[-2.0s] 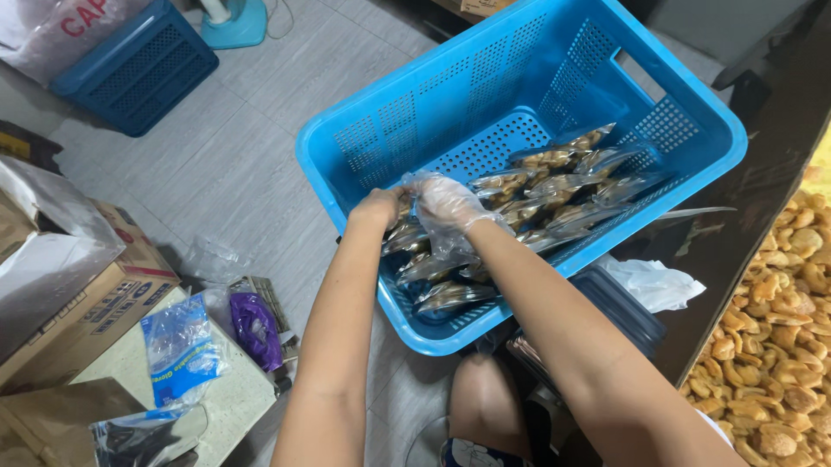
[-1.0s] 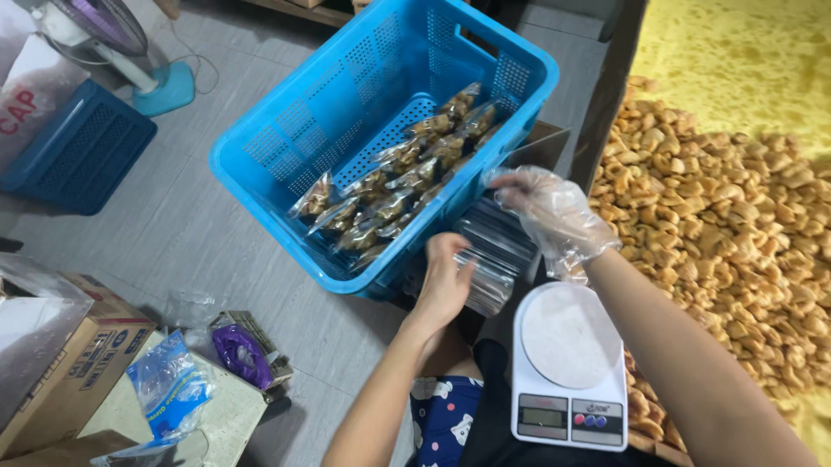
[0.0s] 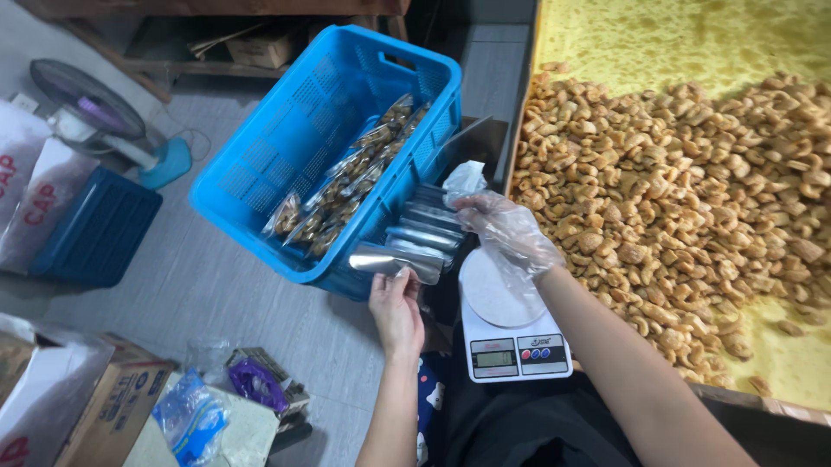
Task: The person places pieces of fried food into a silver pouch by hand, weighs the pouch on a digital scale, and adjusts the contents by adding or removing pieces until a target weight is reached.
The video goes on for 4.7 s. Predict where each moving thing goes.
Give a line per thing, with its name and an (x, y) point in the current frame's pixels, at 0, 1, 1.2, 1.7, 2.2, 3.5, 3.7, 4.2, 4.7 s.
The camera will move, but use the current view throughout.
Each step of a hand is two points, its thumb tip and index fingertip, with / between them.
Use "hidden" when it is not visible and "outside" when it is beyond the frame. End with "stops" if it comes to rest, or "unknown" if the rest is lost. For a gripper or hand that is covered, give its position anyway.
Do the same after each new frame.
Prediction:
silver stand-up pouch: (396, 262) (633, 237) (634, 243) (649, 224) (675, 232) (659, 261) (659, 265) (706, 268) (663, 248)
left hand: (402, 271)/(397, 263) (644, 276)/(646, 273) (631, 281)/(644, 275) (622, 275)/(645, 230) (670, 292)/(643, 223) (593, 225)/(589, 215) (589, 222)/(583, 229) (588, 222)/(590, 228) (598, 215)/(588, 197)
right hand: (462, 214)/(453, 206) (651, 274)/(643, 269) (655, 282)/(645, 279) (679, 276)/(670, 283) (696, 291)/(723, 254) (767, 322)/(745, 309) (735, 325)/(724, 306) outside (752, 289)/(732, 269)

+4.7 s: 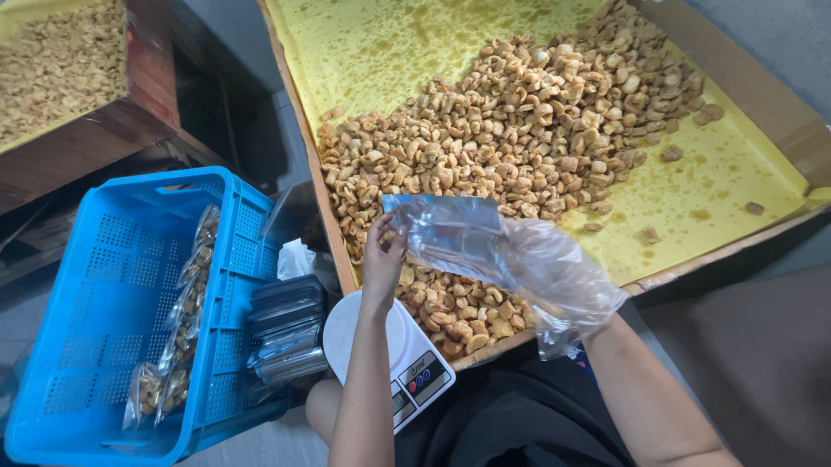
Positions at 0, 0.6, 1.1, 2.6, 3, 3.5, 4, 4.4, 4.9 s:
silver stand-up pouch: (448, 236) (484, 223) (485, 230) (501, 122) (467, 132) (455, 151) (448, 156) (409, 167) (400, 181)
left hand: (402, 230)/(393, 217) (349, 230)/(381, 246) (460, 257)/(460, 249) (469, 134)/(479, 93) (435, 147)/(440, 109) (417, 164)/(417, 129) (408, 167)/(410, 134) (370, 188)/(369, 148) (358, 203)/(355, 159)
right hand: (494, 248)/(478, 237) (515, 232)/(505, 233) (494, 265)/(488, 198) (609, 93)/(619, 83) (533, 200)/(514, 164) (664, 62)/(684, 52) (561, 97)/(561, 93) (489, 161)/(486, 144) (575, 158)/(556, 137)

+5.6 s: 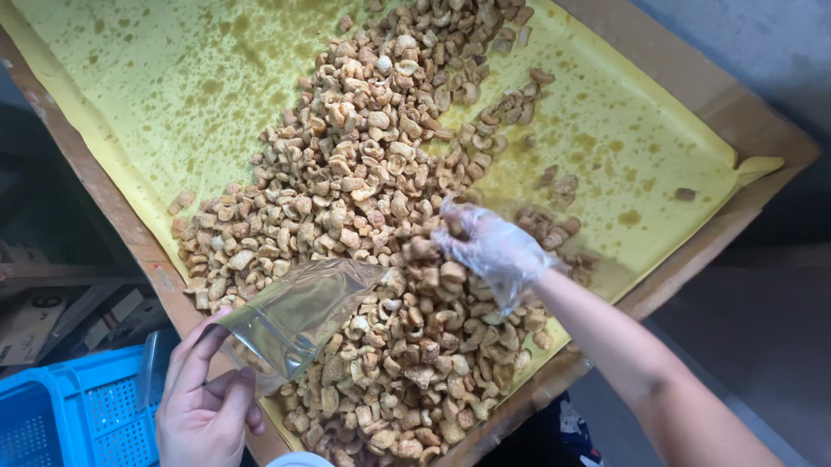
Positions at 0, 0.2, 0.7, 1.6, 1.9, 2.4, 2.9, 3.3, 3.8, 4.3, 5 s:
silver stand-up pouch: (296, 315) (294, 319) (291, 327) (306, 326) (317, 329) (313, 329) (316, 331) (296, 348) (245, 387) (274, 345) (280, 341)
left hand: (245, 375)/(229, 323) (244, 382)/(227, 331) (239, 390)/(222, 341) (255, 386)/(237, 336) (266, 381)/(249, 334) (266, 385)/(252, 339) (266, 387)/(251, 341) (247, 406)/(231, 354) (199, 461)/(175, 407) (216, 416)/(200, 369) (231, 407)/(213, 358)
right hand: (424, 234)/(436, 199) (398, 305)/(388, 265) (539, 173)/(540, 148) (534, 155)/(520, 164) (563, 164)/(562, 158) (531, 192)/(523, 183) (538, 164)/(529, 163) (506, 229)/(510, 217) (360, 378)/(343, 332) (547, 67)/(568, 43) (360, 265)/(351, 233)

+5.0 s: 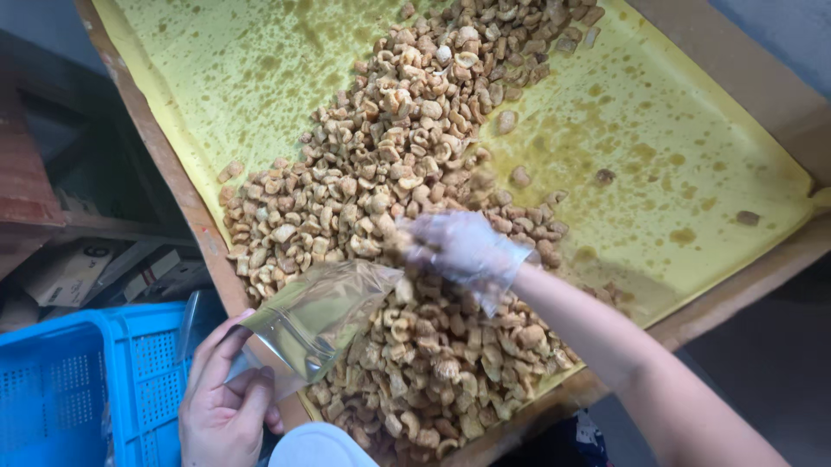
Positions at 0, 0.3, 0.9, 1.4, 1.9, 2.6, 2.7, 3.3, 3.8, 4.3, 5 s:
silver stand-up pouch: (316, 318) (302, 354) (288, 395) (301, 391) (291, 412) (309, 405) (317, 394) (358, 335) (350, 322) (282, 353) (254, 358)
handful of fried food pieces: hidden hidden hidden hidden hidden (431, 329) (424, 325) (281, 331) (249, 405) hidden hidden
left hand: (265, 375)/(252, 326) (253, 420)/(237, 367) outside/(216, 413) (257, 446)/(247, 388) (256, 461)/(244, 397) (293, 444)/(287, 382) (300, 429)/(300, 364) (342, 358)/(333, 303) (330, 344)/(320, 289) (255, 391)/(232, 324) (227, 398)/(202, 336)
right hand: (400, 255)/(392, 223) (391, 347)/(393, 313) (527, 325)/(512, 281) (486, 300)/(491, 281) (490, 275)/(495, 252) (432, 351)/(416, 313) (430, 347)/(420, 321) (251, 349)/(245, 299) (206, 411)/(208, 357) (327, 369)/(344, 329) (434, 389)/(412, 350)

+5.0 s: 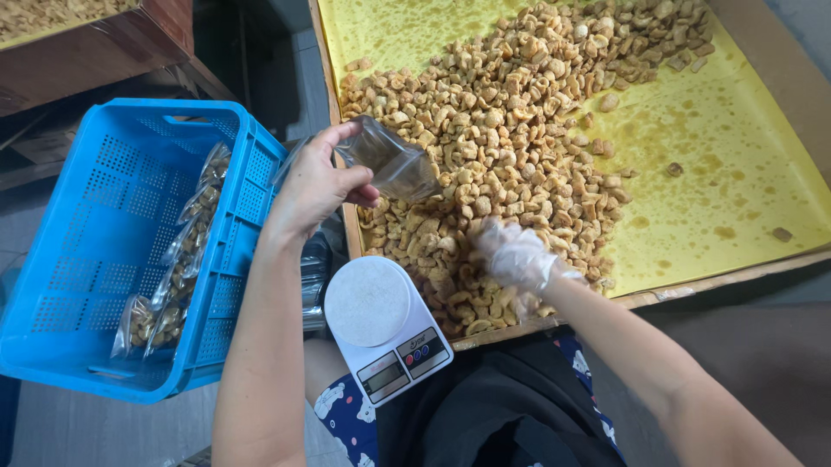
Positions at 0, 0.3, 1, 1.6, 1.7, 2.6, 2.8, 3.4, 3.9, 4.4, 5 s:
silver stand-up pouch: (392, 160) (415, 176) (454, 185) (429, 189) (426, 189) (449, 186) (461, 189) (457, 193) (435, 186) (427, 189) (460, 192)
handful of fried food pieces: (483, 237) (517, 176) (441, 149) hidden hidden hidden hidden hidden hidden hidden hidden
handful of fried food pieces: hidden hidden hidden hidden hidden (489, 102) (452, 124) hidden hidden hidden hidden
left hand: (366, 174)/(357, 128) (405, 187)/(395, 141) (448, 185)/(445, 147) (408, 193)/(413, 151) (403, 192)/(407, 152) (434, 187)/(442, 148) (445, 180)/(448, 151) (440, 182)/(445, 152) (410, 186)/(417, 145) (405, 195)/(411, 149) (437, 190)/(446, 150)
right hand: (485, 278)/(474, 247) (502, 169)/(494, 156) (432, 106)/(433, 91) (489, 202)/(511, 137) (510, 243)/(503, 165) (481, 119)/(482, 85) (441, 148)/(434, 111) (400, 123)/(407, 112) (489, 263)/(486, 226) (494, 238)/(491, 241) (488, 152)/(435, 134)

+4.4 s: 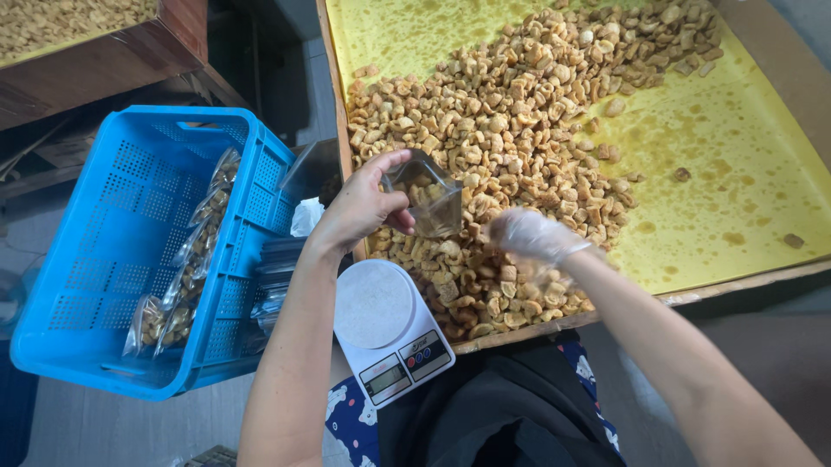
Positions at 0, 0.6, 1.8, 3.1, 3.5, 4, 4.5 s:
silver stand-up pouch: (426, 195) (458, 198) (385, 220) (349, 299) (339, 308) stops
left hand: (404, 201)/(409, 156) (435, 196)/(444, 157) (358, 238)/(364, 186) (308, 318)/(304, 281) (291, 359)/(288, 319) (280, 361)/(277, 323) (254, 367)/(248, 326)
right hand: (493, 243)/(490, 246) (484, 159)/(432, 141) (528, 234)/(505, 221) (542, 261)/(532, 253) (512, 251)/(505, 243) (476, 243)/(426, 219) (452, 230)/(438, 205)

